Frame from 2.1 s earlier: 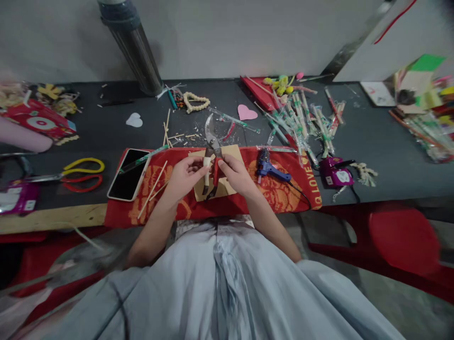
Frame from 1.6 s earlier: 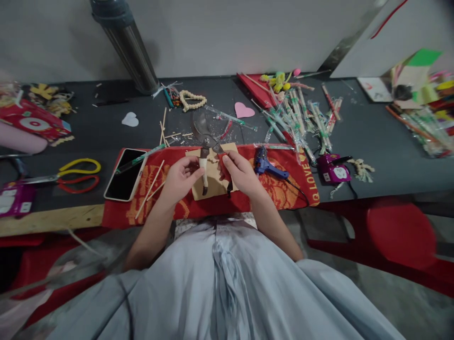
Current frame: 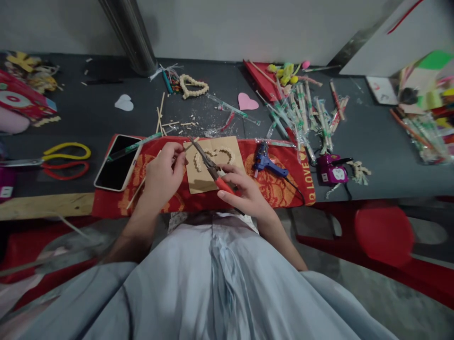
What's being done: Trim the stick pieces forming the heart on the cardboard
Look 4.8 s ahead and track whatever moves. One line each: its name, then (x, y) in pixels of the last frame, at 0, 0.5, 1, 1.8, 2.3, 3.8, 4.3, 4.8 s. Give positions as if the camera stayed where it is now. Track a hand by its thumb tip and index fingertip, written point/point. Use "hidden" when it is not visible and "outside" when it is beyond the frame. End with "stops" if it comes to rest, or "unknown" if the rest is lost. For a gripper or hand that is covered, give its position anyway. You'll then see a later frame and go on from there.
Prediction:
red-handled pruning shears: (210, 166) (214, 164) (214, 165) (209, 170) (208, 171) (204, 158) (205, 160) (214, 162)
thin wooden stick: (182, 151) (187, 150) (188, 149) (183, 154) (186, 153) (164, 147) (161, 159) (154, 172)
left hand: (184, 156)/(184, 152) (187, 155)/(190, 147) (188, 156)/(191, 149) (187, 158)/(190, 150) (186, 158)/(189, 151) (218, 173)/(213, 160) (223, 177)/(214, 157) (192, 162)/(186, 150)
right hand: (218, 195)/(216, 189) (222, 192)/(219, 186) (222, 191)/(221, 186) (214, 195)/(212, 177) (215, 196)/(213, 178) (205, 183)/(203, 167) (209, 185)/(206, 161) (223, 183)/(224, 170)

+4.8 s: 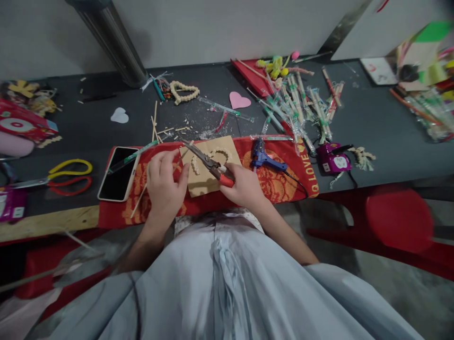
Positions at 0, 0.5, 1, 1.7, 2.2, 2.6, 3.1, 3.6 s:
red-handled pruning shears: (210, 164) (213, 170) (213, 173) (213, 173) (212, 171) (214, 171) (211, 165) (205, 154)
thin wooden stick: (148, 181) (184, 161) (185, 166) (186, 169) (187, 168) (187, 165) (183, 160) (177, 149)
left hand: (187, 167)/(180, 156) (184, 170)/(188, 163) (183, 174)/(188, 175) (183, 174)/(189, 179) (186, 172)/(190, 177) (187, 171)/(188, 166) (183, 166)/(187, 171) (181, 150)/(183, 160)
right hand: (221, 184)/(221, 171) (225, 187)/(224, 180) (226, 189)/(225, 179) (227, 190)/(224, 179) (227, 189)/(228, 183) (229, 188)/(231, 185) (225, 184)/(225, 178) (218, 170)/(219, 167)

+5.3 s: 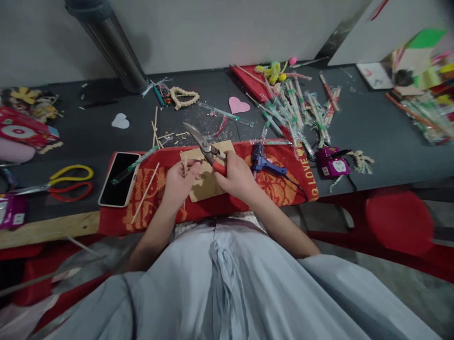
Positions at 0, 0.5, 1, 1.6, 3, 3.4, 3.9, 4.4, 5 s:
red-handled pruning shears: (206, 148) (200, 154) (201, 165) (198, 172) (200, 169) (201, 170) stops
thin wooden stick: (185, 177) hidden hidden (147, 193) (171, 159) (136, 216) (142, 205) (144, 201) (145, 199)
left hand: (200, 162)/(199, 167) (208, 171)/(202, 179) unknown
right hand: (216, 172)/(219, 162) (209, 174)/(213, 170) (217, 182)/(213, 180) (213, 184)/(210, 185) (209, 192)/(212, 172) (214, 191)/(219, 185) (214, 191)/(217, 181) (219, 190)/(221, 185) (219, 190)/(219, 181)

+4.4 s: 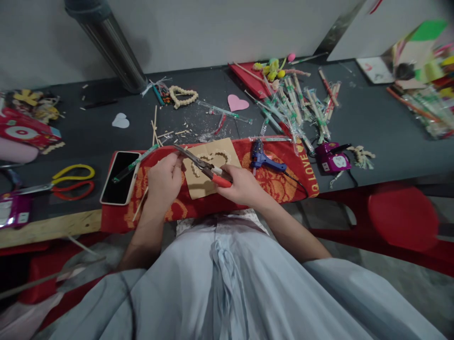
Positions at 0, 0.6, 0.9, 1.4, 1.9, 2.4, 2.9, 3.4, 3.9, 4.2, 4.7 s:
thin wooden stick: (144, 197) (145, 196) (146, 194) (175, 158) (158, 183) (137, 213) (140, 206) (141, 204) (142, 201) (143, 200) (180, 153)
right hand: (218, 187)/(221, 181) (218, 187)/(218, 178) (218, 186)/(220, 180) (219, 186)/(218, 178) (217, 185)/(218, 175) (218, 184)/(215, 171) (218, 185)/(218, 175) (216, 181)/(216, 170) (216, 179)/(217, 168) (215, 180)/(216, 170) (215, 176)/(216, 173)

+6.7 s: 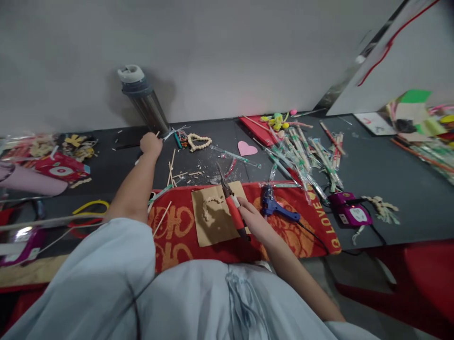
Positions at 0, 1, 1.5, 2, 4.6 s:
red-handled pruning shears: (226, 190) (240, 185) (246, 190) (242, 192) (213, 224)
thin wooden stick: (147, 148) (201, 163) (193, 161) (210, 157) hidden
left hand: (162, 141)/(157, 141) (205, 172)/(202, 171) (217, 156)/(216, 155) (211, 163)/(210, 161) (201, 208)/(201, 214)
right hand: (236, 207)/(227, 206) (244, 203)/(240, 201) (252, 212)/(245, 207) (251, 215)/(244, 211) (221, 246)/(222, 241)

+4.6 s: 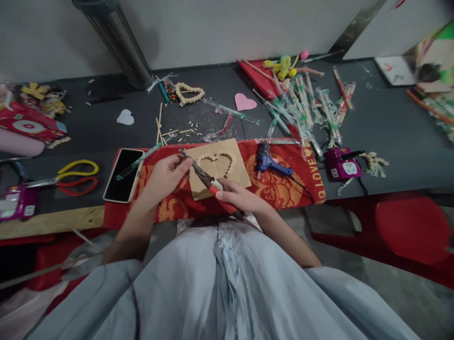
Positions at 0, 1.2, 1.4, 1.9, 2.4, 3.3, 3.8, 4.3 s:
red-handled pruning shears: (204, 177) (210, 191) (211, 192) (210, 194) (212, 191) stops
left hand: (190, 159)/(191, 167) (190, 186)/(193, 193) (192, 187)/(194, 194) (190, 191)/(193, 198) (193, 188)/(195, 198) stops
right hand: (212, 194)/(213, 193) (228, 208)/(230, 203) (228, 208)/(231, 204) (230, 211)/(228, 202) (230, 207)/(232, 202) (228, 206)/(230, 201) stops

